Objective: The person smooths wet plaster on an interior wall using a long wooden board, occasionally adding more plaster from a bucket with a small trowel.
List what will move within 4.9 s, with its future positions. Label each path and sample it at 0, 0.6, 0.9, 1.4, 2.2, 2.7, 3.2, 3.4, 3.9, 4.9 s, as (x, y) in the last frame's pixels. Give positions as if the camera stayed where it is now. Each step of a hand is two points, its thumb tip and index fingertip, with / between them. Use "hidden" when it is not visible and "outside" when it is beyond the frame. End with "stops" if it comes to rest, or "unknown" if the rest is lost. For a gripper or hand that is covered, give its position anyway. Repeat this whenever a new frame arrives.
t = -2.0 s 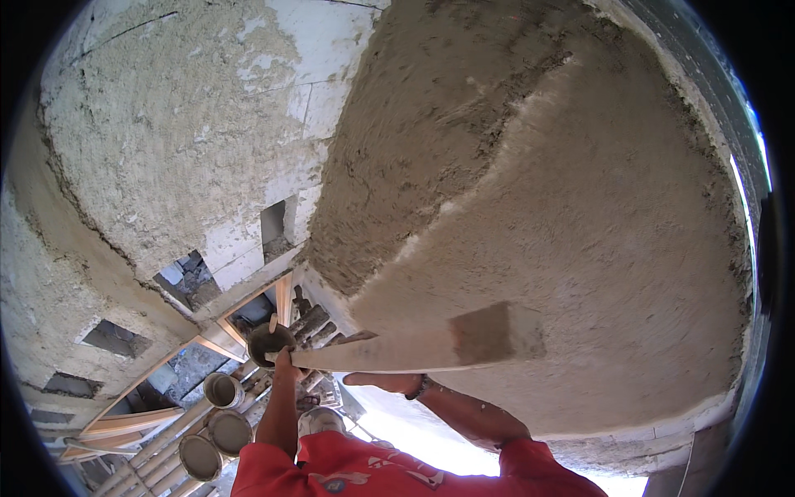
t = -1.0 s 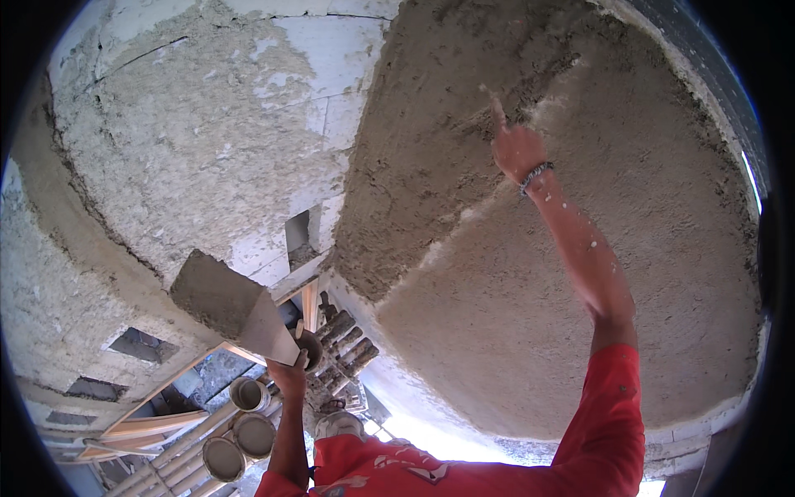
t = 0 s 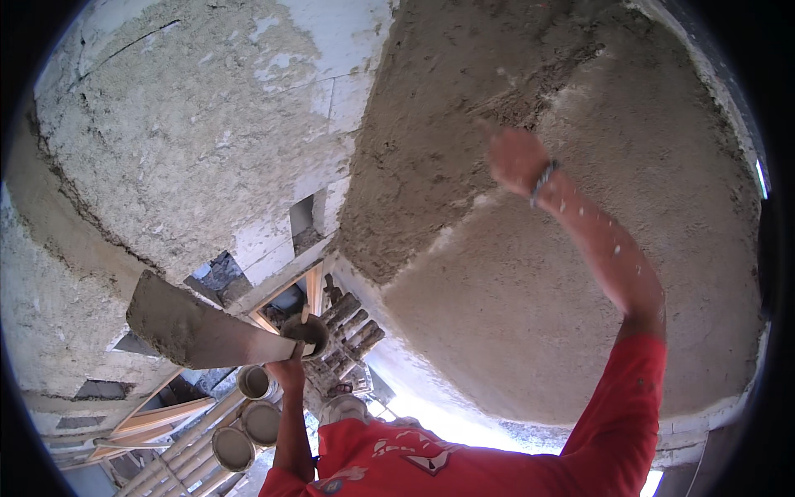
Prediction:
long wooden board: (226, 339) (206, 361) (212, 363) (222, 368) (213, 371) (212, 375) (234, 378) (249, 381) (275, 359) (264, 362)
small trowel with wooden handle: (304, 316) (304, 316) (304, 316) (304, 316) (304, 316) (304, 316) (304, 316) (304, 316) (304, 316) (316, 328)
left hand: (303, 345)/(286, 344) (297, 351)/(285, 351) (290, 351)/(278, 347) (290, 357)/(276, 355) (273, 358)/(262, 356) (276, 356)/(265, 352) (275, 363)/(266, 358) (270, 378)/(256, 368) (274, 393)/(242, 371) (262, 390)/(232, 371)
right hand: (499, 155)/(485, 130) (461, 423)/(468, 428) (465, 432)/(468, 436) (465, 423)/(463, 419) (456, 413)/(446, 406) (450, 408)/(441, 406) (419, 394)/(412, 397) (384, 371)/(379, 372) (319, 318)/(317, 301) (334, 343)/(333, 343)

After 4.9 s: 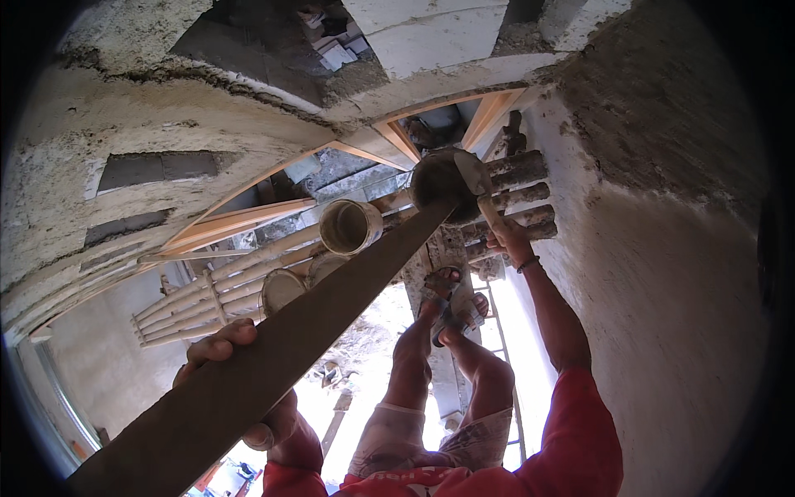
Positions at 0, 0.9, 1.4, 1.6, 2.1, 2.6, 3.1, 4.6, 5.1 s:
long wooden board: (311, 326) (279, 343) (203, 399) (209, 395) (127, 159) hidden hidden (544, 11) outside
small trowel with wooden handle: (479, 193) (462, 216) (495, 228) (431, 366) (509, 279) (528, 308) (514, 270) (531, 448) (539, 442)
right hand: (494, 228)/(492, 225) (468, 246)/(473, 232) (500, 320)/(510, 284) (491, 418)/(500, 365) (530, 329)/(539, 298) (540, 325)/(549, 277) (511, 295)/(514, 281) (511, 446)/(502, 453) (521, 439)/(508, 447)

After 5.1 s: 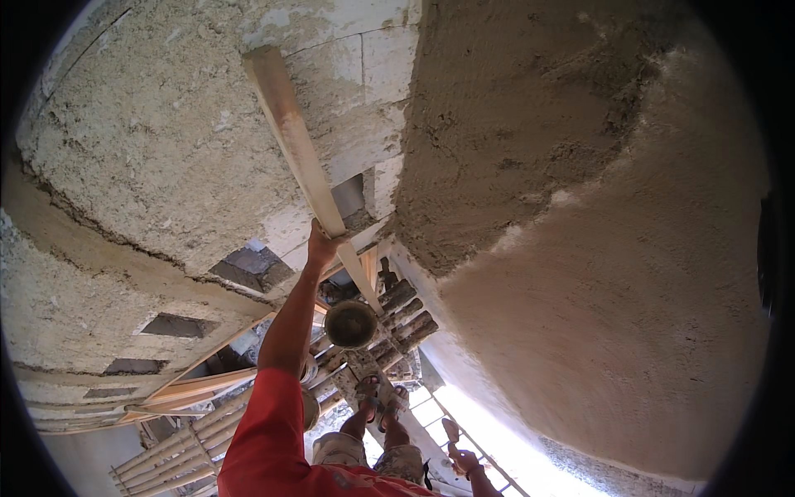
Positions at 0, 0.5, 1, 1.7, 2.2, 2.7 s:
long wooden board: (324, 209) (327, 209) (345, 213) stops
small trowel with wooden handle: (452, 435) (462, 432) (462, 431) (482, 435) (487, 428) (467, 422)
left hand: (348, 235)/(328, 219) (347, 235)/(307, 216) (334, 380)/(319, 370) (323, 452)/(314, 450) (338, 475)/(329, 473) (334, 450)/(326, 448)
right hand: (450, 446)/(449, 458) (460, 445)/(459, 457) (464, 439)/(466, 450) (488, 453)/(493, 457) (495, 446)/(500, 447) (480, 444)/(484, 444)

